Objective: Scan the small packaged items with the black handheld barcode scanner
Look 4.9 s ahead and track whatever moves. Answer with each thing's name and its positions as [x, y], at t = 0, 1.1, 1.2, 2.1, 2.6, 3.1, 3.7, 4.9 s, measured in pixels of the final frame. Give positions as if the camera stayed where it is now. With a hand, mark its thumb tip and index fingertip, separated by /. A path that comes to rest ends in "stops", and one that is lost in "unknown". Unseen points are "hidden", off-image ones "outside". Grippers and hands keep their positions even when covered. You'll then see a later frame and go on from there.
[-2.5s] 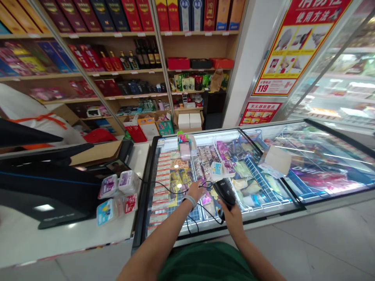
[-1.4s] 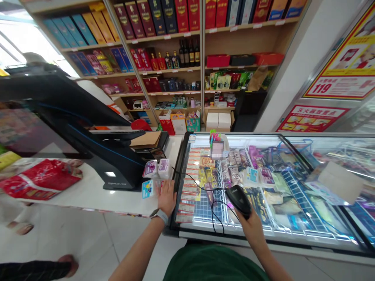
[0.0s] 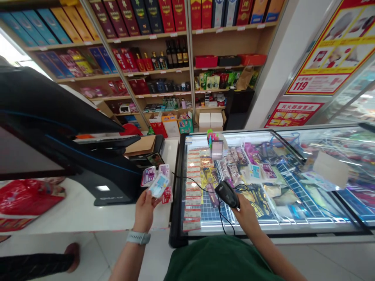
black handheld barcode scanner: [227, 194] [235, 198] [234, 198] [228, 198] stops
small clear box with blue label: [159, 185] [190, 189] [190, 188] [197, 174] [200, 172] stops
left hand: [150, 190]/[153, 189] [188, 188]/[188, 183] [191, 191]/[190, 183] [195, 183]/[192, 167] [195, 179]/[194, 167] stops
right hand: [234, 205]/[231, 194] [240, 210]/[239, 201] [239, 210]/[238, 202] [234, 211]/[233, 201] [234, 210]/[233, 201] [233, 209]/[232, 200] [235, 210]/[233, 201] [236, 211]/[234, 201]

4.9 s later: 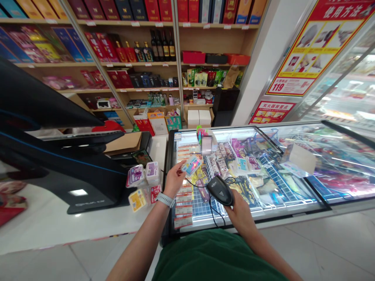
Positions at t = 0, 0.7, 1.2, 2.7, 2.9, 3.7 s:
black handheld barcode scanner: [220, 190] [223, 190] [238, 192] [248, 196] [247, 195] [234, 194]
small clear box with blue label: [192, 165] [195, 164] [226, 166] [253, 164] stops
left hand: [187, 173]/[186, 161] [191, 172]/[189, 162] [225, 171]/[223, 168] [253, 166]/[252, 165] unknown
right hand: [227, 202]/[225, 193] [229, 202]/[228, 194] [240, 204]/[241, 194] [248, 206]/[249, 199] [246, 205]/[247, 197] [237, 203]/[238, 194]

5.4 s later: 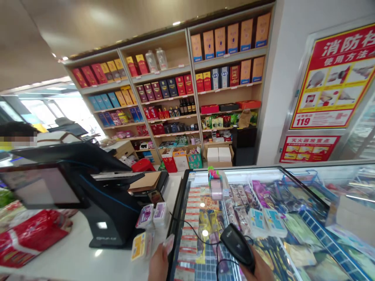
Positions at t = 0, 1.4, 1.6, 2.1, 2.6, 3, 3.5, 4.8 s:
black handheld barcode scanner: [237, 245] [237, 244] [237, 245] [237, 246] [237, 248] [227, 255] [226, 251] [227, 249]
small clear box with red label: [169, 244] [180, 244] [184, 244] [188, 229] [193, 212] [197, 212] stops
left hand: [166, 249]/[168, 247] [177, 236]/[183, 235] [184, 256]/[186, 237] [190, 238]/[186, 233] [194, 221]/[191, 216] [196, 221]/[194, 215] [196, 222]/[193, 217] [199, 224]/[196, 219]
right hand: [244, 261]/[242, 246] [240, 261]/[241, 247] [240, 262]/[240, 247] [242, 262]/[241, 245] [250, 267]/[243, 246] [244, 270]/[232, 249] [241, 269]/[232, 250] [241, 267]/[234, 251]

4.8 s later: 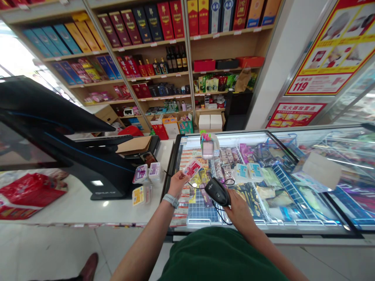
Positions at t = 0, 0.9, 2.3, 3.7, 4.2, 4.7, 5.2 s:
black handheld barcode scanner: [217, 192] [217, 192] [218, 191] [235, 194] [239, 195] [237, 194] [233, 193]
small clear box with red label: [193, 169] [193, 169] [194, 169] [233, 169] [238, 170] [244, 172] [244, 172]
left hand: [192, 176]/[189, 173] [193, 177]/[189, 174] [194, 177]/[190, 173] [234, 174]/[227, 169] unknown
right hand: [227, 202]/[222, 193] [227, 202]/[222, 193] [227, 202]/[223, 191] [240, 206]/[240, 198] [244, 206]/[244, 199] [242, 205]/[241, 198] [239, 205]/[238, 196]

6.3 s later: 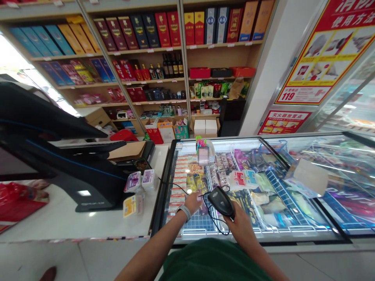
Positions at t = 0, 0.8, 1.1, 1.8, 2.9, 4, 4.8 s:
small clear box with yellow label: [130, 206] [130, 206] hidden hidden [161, 205] [172, 198] [174, 197]
left hand: [201, 204]/[202, 197] [160, 205]/[161, 197] [142, 203]/[131, 197] unknown

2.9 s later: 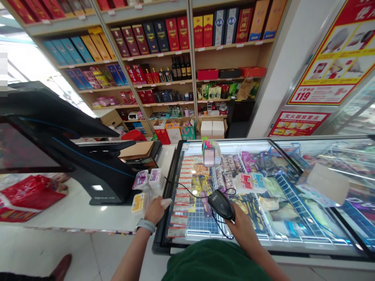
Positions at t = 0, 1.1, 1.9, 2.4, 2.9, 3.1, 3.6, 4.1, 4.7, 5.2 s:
black handheld barcode scanner: [221, 205] [220, 205] [221, 205] [221, 204] [221, 204] [221, 205] [221, 205] [219, 205] [217, 200] [212, 199]
small clear box with yellow label: [166, 203] [177, 197] [178, 196] [177, 197] [181, 194] [183, 192] [184, 187] [181, 181] [182, 178] [183, 178]
left hand: [159, 205]/[163, 202] [177, 205]/[176, 188] [184, 205]/[179, 197] [181, 207]/[177, 200] unknown
right hand: [229, 217]/[226, 206] [228, 218]/[226, 207] [228, 217]/[226, 206] [229, 217]/[226, 207] [229, 218]/[226, 206] [229, 218]/[226, 205] [229, 218]/[226, 205] [228, 218]/[224, 207] [225, 213]/[221, 203] [223, 211]/[216, 198]

